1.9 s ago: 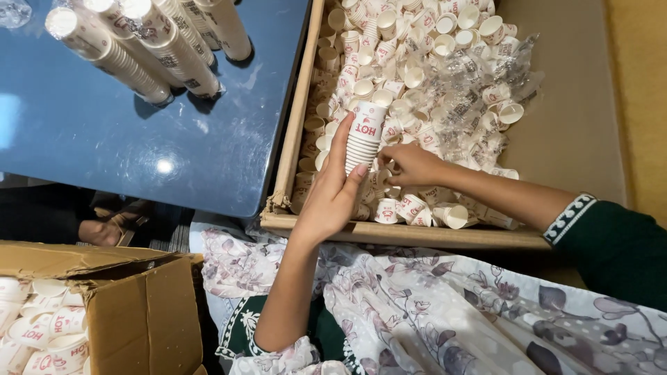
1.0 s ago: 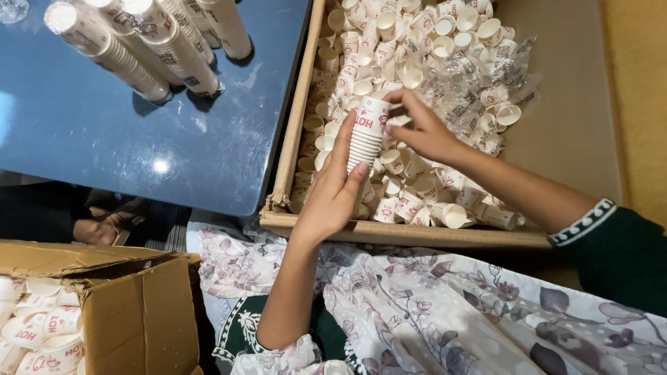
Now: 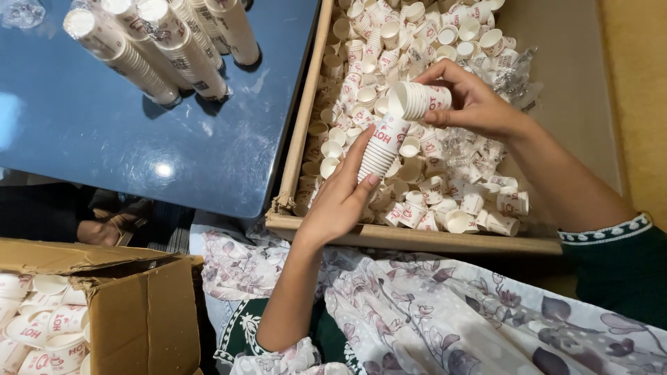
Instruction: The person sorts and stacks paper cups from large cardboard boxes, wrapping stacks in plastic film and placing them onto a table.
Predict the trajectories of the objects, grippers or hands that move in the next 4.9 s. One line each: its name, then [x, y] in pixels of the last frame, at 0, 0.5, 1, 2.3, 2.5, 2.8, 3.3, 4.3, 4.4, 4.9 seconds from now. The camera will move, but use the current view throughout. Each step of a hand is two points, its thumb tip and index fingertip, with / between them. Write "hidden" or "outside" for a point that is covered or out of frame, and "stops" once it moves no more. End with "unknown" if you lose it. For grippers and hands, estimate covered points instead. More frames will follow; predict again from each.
tall stack of paper cups: [380, 152] [387, 157] [373, 129] [220, 137] stops
short stack of paper cups: [419, 100] [404, 123] [378, 101] hidden hidden hidden hidden hidden hidden hidden
clear plastic sleeve: hidden hidden hidden [439, 91] [433, 99] [425, 109] [266, 210] [228, 264] [234, 255] [212, 228]
left hand: [375, 176]/[370, 126] [381, 183]/[370, 126] [375, 173]/[353, 110] [256, 152]/[196, 135] [257, 154]/[187, 141] [222, 158]/[159, 149] [265, 209]/[246, 150] [221, 189]/[206, 167] [210, 190]/[198, 169] [216, 190]/[229, 184]
right hand: [426, 118]/[419, 85] [413, 136]/[391, 107] [429, 99]/[410, 65] [452, 125]/[445, 108] [452, 130]/[439, 111] [421, 82]/[415, 71] [287, 150]/[280, 139] [253, 186]/[249, 165] [252, 192]/[247, 174] [231, 163]/[205, 135]

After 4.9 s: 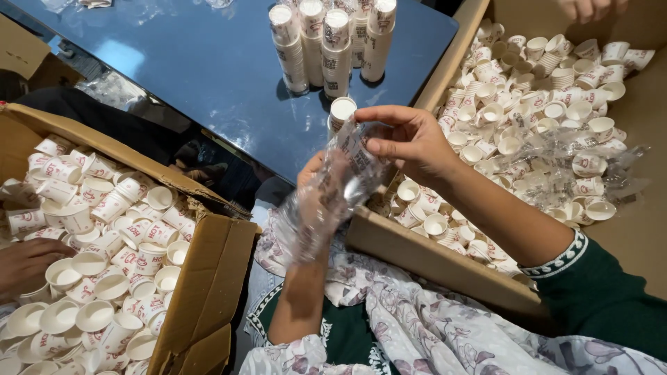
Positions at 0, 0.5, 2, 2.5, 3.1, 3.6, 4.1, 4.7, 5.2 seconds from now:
tall stack of paper cups: [341, 116] [341, 116] [335, 238] [335, 218] [317, 203] [327, 207] [333, 227] [345, 248] [344, 203]
clear plastic sleeve: [328, 193] [303, 116] [336, 232] [336, 219] [317, 204] [327, 207] [333, 227] [345, 248] [344, 204]
left hand: [343, 164]/[348, 165] [319, 125]/[311, 111] [332, 156]/[316, 131] [333, 244]/[332, 179] [339, 216]/[318, 173] [351, 223]/[333, 182] [322, 205]/[318, 191] [300, 186]/[287, 170] [304, 172]/[316, 153]
right hand: [372, 146]/[360, 118] [360, 106]/[355, 83] [341, 161]/[339, 170] [340, 215]/[340, 204] [342, 210]/[349, 180] [338, 213]/[341, 202] [346, 203]/[346, 198] [346, 193]/[336, 180] [335, 217]/[328, 179]

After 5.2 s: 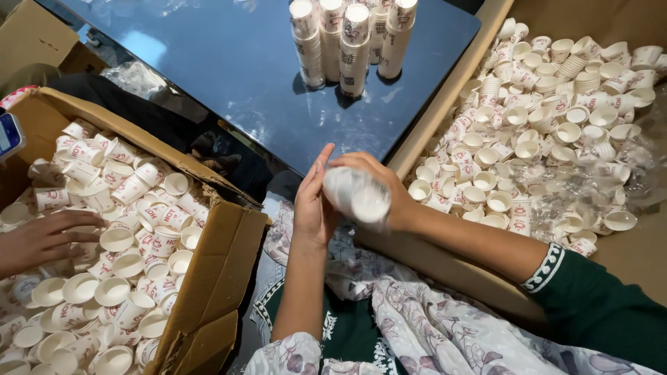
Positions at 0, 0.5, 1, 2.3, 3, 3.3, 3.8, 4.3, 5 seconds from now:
tall stack of paper cups: [356, 196] [314, 143] [320, 71] [331, 61] stops
clear plastic sleeve: [356, 196] [314, 143] [320, 71] [331, 61] stops
small stack of red-printed paper cups: hidden hidden hidden [461, 164] [442, 161] [451, 166] [461, 173] [466, 174] [477, 174]
left hand: [318, 162]/[331, 145] [338, 171]/[321, 145] [336, 96]/[307, 80] [457, 184]/[445, 142] [450, 165]/[432, 148] [457, 171]/[440, 151] [464, 181]/[449, 159] [471, 179]/[454, 157] [489, 179]/[473, 162]
right hand: [347, 209]/[342, 170] [348, 180]/[356, 134] [360, 168]/[369, 128] [451, 190]/[457, 151] [430, 175]/[424, 161] [452, 165]/[438, 161] [473, 180]/[459, 163] [451, 197]/[450, 180] [526, 184]/[535, 159]

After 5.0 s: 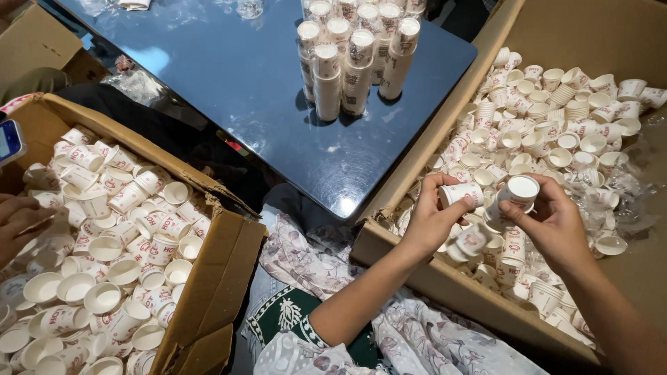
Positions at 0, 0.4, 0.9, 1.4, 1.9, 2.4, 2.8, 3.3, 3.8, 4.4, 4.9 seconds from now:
small stack of red-printed paper cups: [461, 196] [470, 199] [475, 200] [480, 207] [469, 199] [483, 207] [482, 198] [485, 204] [488, 205] [484, 206] [491, 220]
few nested paper cups: [513, 199] [510, 193] [489, 197] hidden hidden hidden hidden hidden hidden hidden hidden
white paper cup: hidden hidden hidden hidden hidden hidden hidden hidden hidden [543, 185] [580, 181]
left hand: [471, 200]/[456, 184] [469, 199]/[461, 184] [472, 202]/[466, 188] [483, 210]/[471, 192] [471, 198]/[460, 188] [488, 215]/[468, 193] [489, 213]/[467, 191] [492, 219]/[471, 193] [494, 220]/[473, 195] [488, 220]/[469, 194] [493, 234]/[479, 204]
right hand: [506, 206]/[514, 182] [510, 203]/[532, 173] [510, 204]/[495, 189] [463, 272]/[453, 253] [511, 199]/[501, 192] [516, 204]/[489, 196] [473, 239]/[470, 219] [474, 280]/[454, 276] [483, 292]/[458, 278] [525, 200]/[543, 167] [562, 196]/[572, 176]

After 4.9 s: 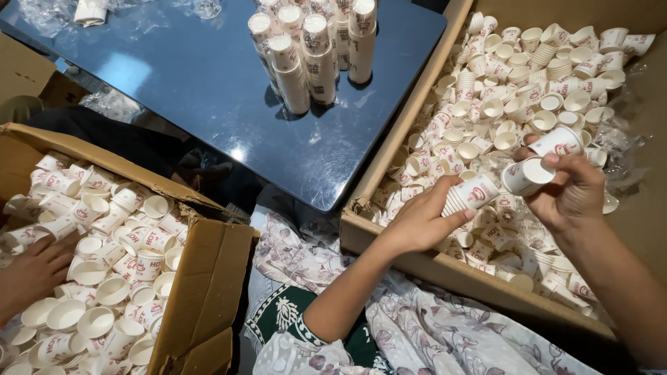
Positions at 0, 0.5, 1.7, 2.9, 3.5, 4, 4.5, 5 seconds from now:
small stack of red-printed paper cups: [469, 197] [475, 203] [458, 186] [466, 190] [464, 192] [470, 201] [470, 192] [444, 176]
white paper cup: [557, 145] [535, 150] [511, 166] hidden hidden hidden hidden hidden
left hand: [471, 211]/[457, 181] [478, 220]/[470, 193] [469, 186]/[461, 176] [474, 195]/[458, 182] [473, 197]/[454, 188] [480, 210]/[459, 187] [482, 205]/[454, 176] [446, 184]/[432, 157]
right hand: [540, 163]/[549, 140] [538, 160]/[524, 146] [496, 175]/[513, 159] [467, 260]/[445, 235] [468, 216]/[470, 216] [489, 173]/[473, 178] [516, 149]/[464, 153] [417, 167]/[411, 157]

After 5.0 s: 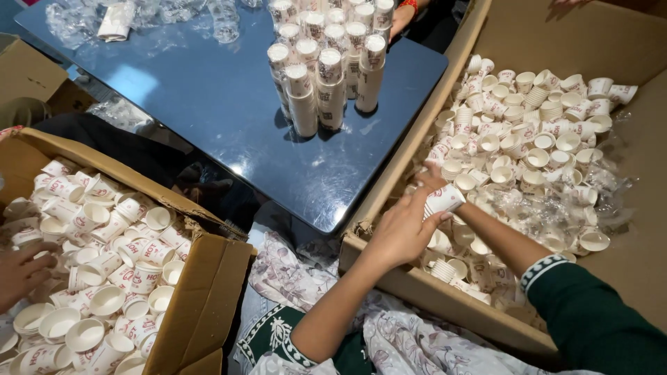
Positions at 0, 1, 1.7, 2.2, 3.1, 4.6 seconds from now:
small stack of red-printed paper cups: [443, 203] [438, 210] [426, 222] [428, 215] [434, 215] [449, 220]
white paper cup: hidden [496, 147] [447, 176] [463, 158] hidden hidden
white paper cup: hidden [463, 190] [449, 205] [463, 190] [473, 215] hidden
white paper cup: hidden [488, 203] [465, 229] [503, 220] [516, 201] hidden
left hand: [445, 211]/[431, 185] [440, 216]/[428, 196] [441, 219]/[426, 198] [438, 217]/[427, 186] [439, 214]/[440, 192] [454, 222]/[444, 203]
right hand: [416, 194]/[410, 184] [474, 207]/[480, 179] [449, 228]/[454, 215] [470, 228]/[468, 212] [510, 197]/[499, 207] [478, 206]/[466, 202]

